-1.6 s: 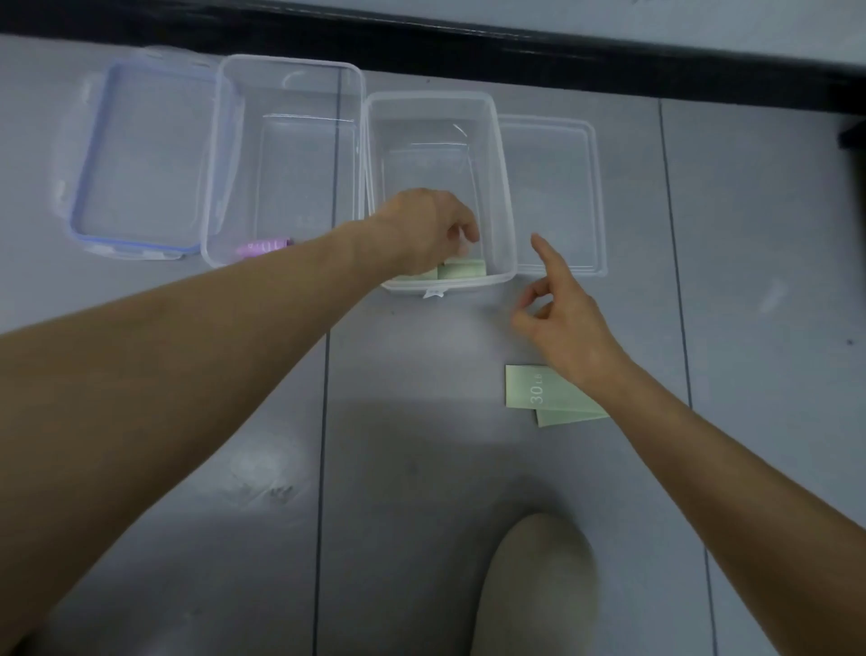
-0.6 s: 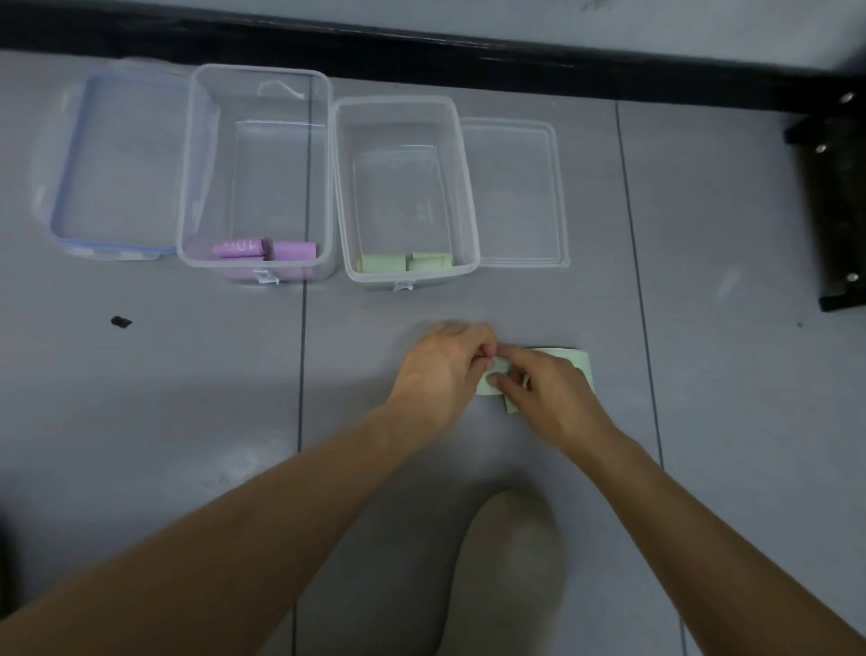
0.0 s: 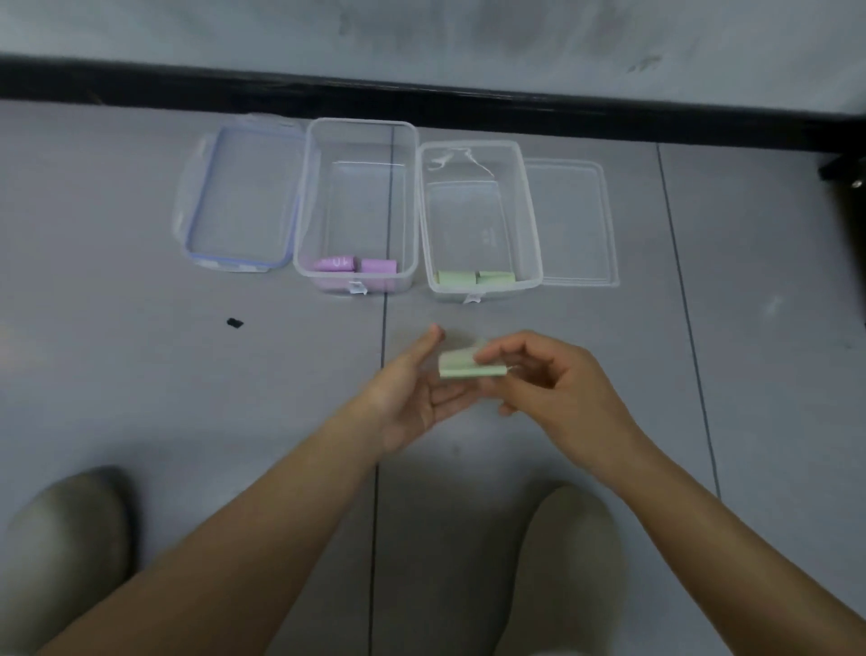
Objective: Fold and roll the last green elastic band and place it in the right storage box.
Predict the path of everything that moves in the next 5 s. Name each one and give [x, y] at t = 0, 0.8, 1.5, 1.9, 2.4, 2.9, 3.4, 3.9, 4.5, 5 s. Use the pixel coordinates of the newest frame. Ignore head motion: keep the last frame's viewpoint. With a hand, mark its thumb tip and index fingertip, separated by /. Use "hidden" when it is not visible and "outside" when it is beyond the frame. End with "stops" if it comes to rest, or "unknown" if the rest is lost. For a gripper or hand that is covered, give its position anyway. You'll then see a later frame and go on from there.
green elastic band: [471, 364] [432, 417] [422, 403] [428, 407] [428, 403] [427, 397] stops
left hand: [443, 330]/[476, 343] [424, 338]/[425, 313] [411, 351]/[422, 309] [423, 510]/[428, 488] [426, 525]/[417, 526] [418, 530]/[424, 515] [424, 509]/[420, 508] [420, 525]/[434, 502] [430, 510]/[425, 508] [418, 517]/[422, 505]
right hand: [489, 384]/[481, 366] [447, 509]/[440, 498] [433, 499]/[428, 491] [444, 528]/[443, 508] [435, 513]/[445, 517] [443, 510]/[432, 507] [441, 531]/[429, 506] [447, 508]/[438, 505] [435, 505]/[437, 505] [441, 493]/[440, 498]

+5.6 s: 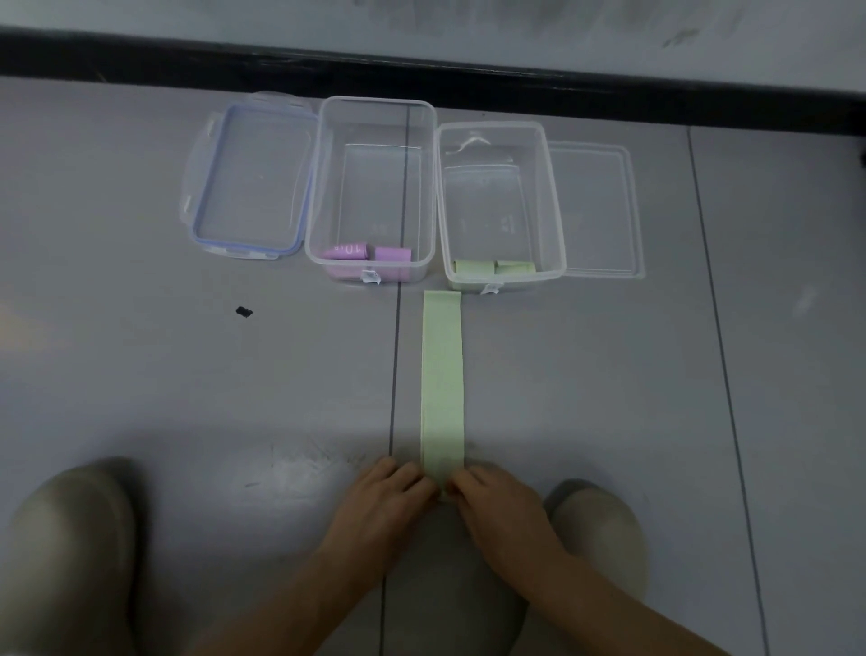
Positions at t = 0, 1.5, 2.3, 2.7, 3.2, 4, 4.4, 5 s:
green elastic band: [442, 388] [443, 381] [443, 381] [443, 380] [443, 378] [443, 371] stops
left hand: [433, 509]/[432, 503] [430, 500]/[433, 488] [435, 484]/[432, 476] [429, 469]/[426, 469] [431, 472]/[426, 468] [428, 444]/[427, 443] [430, 444]/[425, 445] [433, 436]/[425, 432]
right hand: [455, 504]/[457, 500] [448, 473]/[453, 474] [448, 469]/[456, 469] [454, 466]/[460, 471] [452, 464]/[464, 470] [454, 451]/[459, 452] [450, 443]/[453, 441] [450, 427]/[454, 430]

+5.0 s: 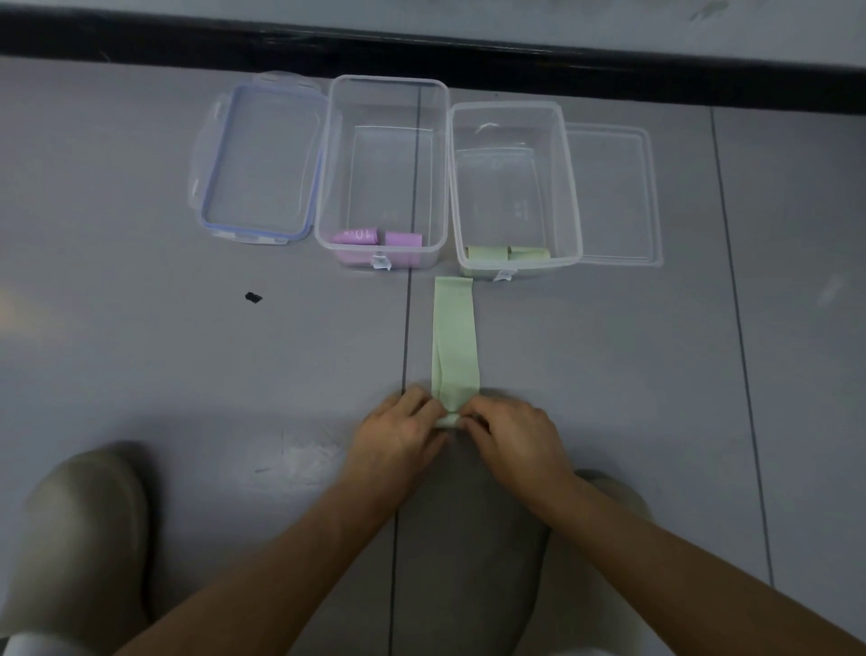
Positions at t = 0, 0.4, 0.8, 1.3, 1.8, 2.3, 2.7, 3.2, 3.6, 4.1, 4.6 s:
green elastic band: [456, 353] [455, 349] [456, 346] [455, 341] [455, 339] [455, 334] [456, 332] [455, 329] [456, 327] [450, 334] [449, 332]
left hand: [444, 425]/[435, 420] [440, 416]/[438, 411] [441, 415]/[441, 402] [441, 396]/[443, 385] [446, 388]/[446, 387] [439, 382]/[443, 371] [440, 373]/[438, 368] [440, 367]/[439, 360] [437, 360]/[439, 353] [443, 376]/[439, 362] [435, 361]/[432, 351]
right hand: [461, 416]/[465, 419] [465, 417]/[467, 417] [467, 408]/[463, 396] [465, 403]/[465, 390] [468, 391]/[467, 382] [468, 379]/[466, 375] [468, 380]/[466, 368] [468, 366]/[466, 350] [472, 368]/[469, 351] [472, 364]/[467, 357] [467, 362]/[465, 347]

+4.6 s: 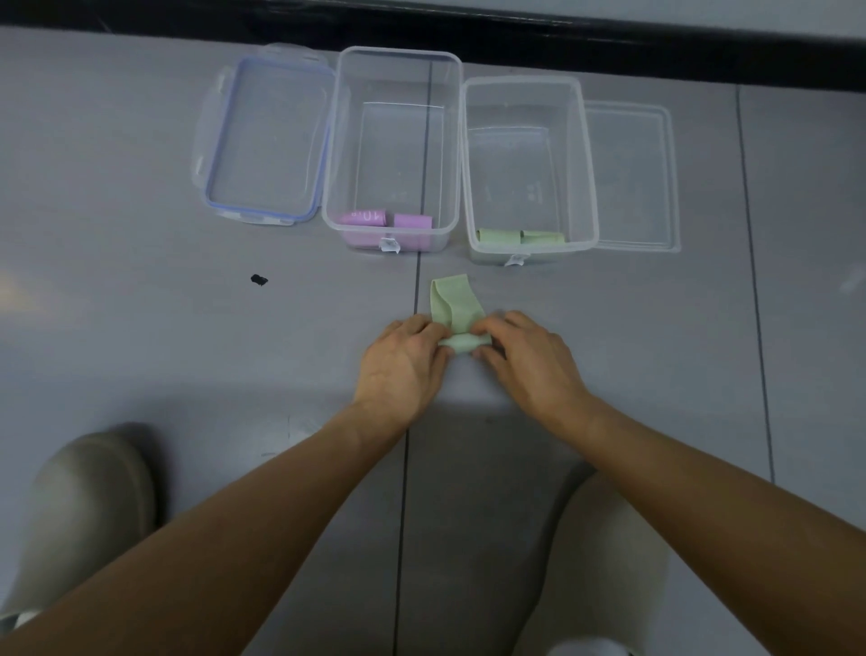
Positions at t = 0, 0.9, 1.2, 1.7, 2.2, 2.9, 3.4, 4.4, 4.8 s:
green elastic band: [459, 318] [464, 308] [460, 302] [464, 297] [465, 291] [460, 287] [478, 251] [502, 213] [493, 228]
left hand: [444, 347]/[441, 337] [442, 321]/[441, 312] [448, 331]/[446, 306] [441, 298]/[449, 283] [441, 306]/[434, 291] [433, 290]/[437, 280] [466, 270]/[467, 242] [486, 231]/[470, 177] [483, 231]/[468, 180]
right hand: [477, 348]/[474, 333] [472, 328]/[472, 311] [474, 317]/[468, 304] [473, 320]/[472, 290] [468, 295]/[469, 282] [463, 294]/[467, 278] [482, 258]/[493, 226] [502, 212]/[502, 198] [497, 219]/[490, 213]

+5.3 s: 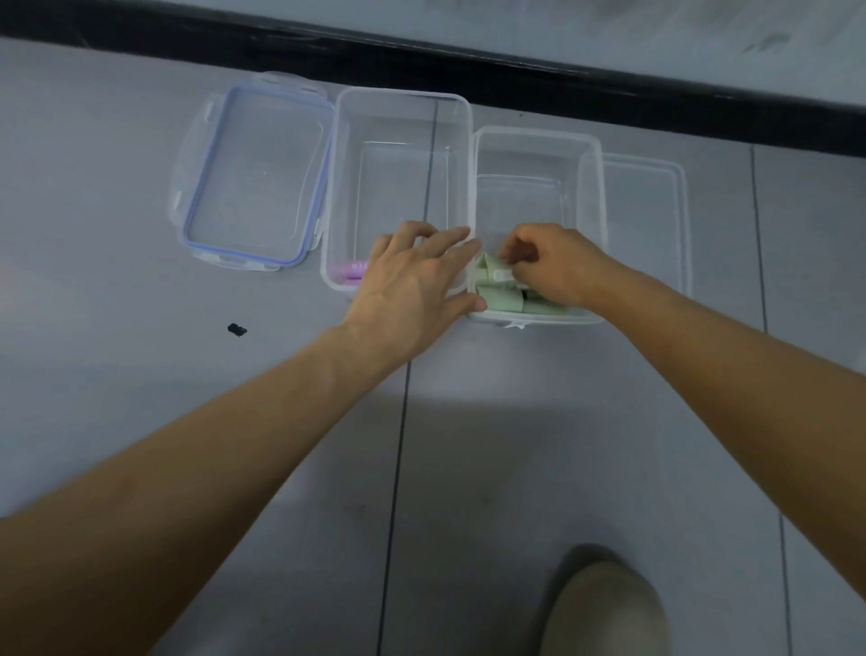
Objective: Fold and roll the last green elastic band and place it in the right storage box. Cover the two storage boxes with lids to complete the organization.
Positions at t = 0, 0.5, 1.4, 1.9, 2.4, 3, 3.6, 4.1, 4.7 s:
green elastic band: [498, 271] [502, 271] [525, 271] [541, 272] stops
plain clear plastic lid: [641, 223] [641, 223] [641, 223] [641, 223] [654, 235] [680, 181] [552, 212] [541, 219] [545, 224]
left hand: [480, 296]/[472, 234] [440, 281]/[428, 241] [594, 326]/[593, 273] [665, 310]/[673, 258] [662, 319]/[697, 262] [698, 194]/[699, 209] [487, 207]/[480, 169] [489, 225]/[465, 174] [493, 232]/[475, 184]
right hand: [517, 267]/[499, 259] [528, 248]/[504, 245] [709, 275]/[714, 243] [722, 306]/[721, 273] [707, 287]/[710, 272] [679, 255]/[682, 221] [629, 245]/[627, 198] [605, 237]/[614, 199] [611, 243]/[612, 210]

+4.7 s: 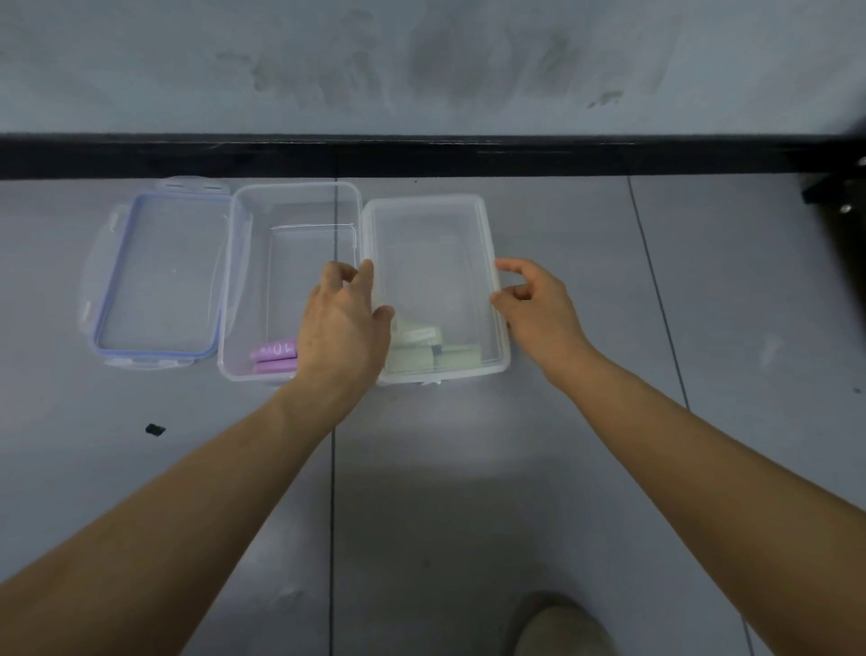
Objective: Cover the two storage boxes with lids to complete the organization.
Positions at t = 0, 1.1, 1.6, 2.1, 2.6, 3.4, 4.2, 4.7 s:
plain clear plastic lid: [433, 284] [475, 288] [475, 287] [472, 287] [476, 277] [443, 269] stops
clear lid with blue seal: [165, 275] [165, 275] [165, 275] [165, 275] [165, 275] [164, 271] [86, 120] [186, 138]
smaller clear storage box: [432, 292] [472, 296] [474, 294] [467, 284] stops
left hand: [384, 300]/[361, 259] [472, 242]/[452, 191] [473, 240]/[449, 194] [465, 281]/[443, 234] [269, 243]/[264, 193] [119, 368]/[136, 350] [32, 264]/[18, 252] [89, 263]/outside
right hand: [499, 291]/[497, 260] [486, 248]/[512, 204] [484, 247]/[509, 204] [486, 285]/[501, 240] [482, 271]/[498, 232] [269, 288]/[259, 219] [172, 242]/[181, 173] [255, 232]/[292, 160]

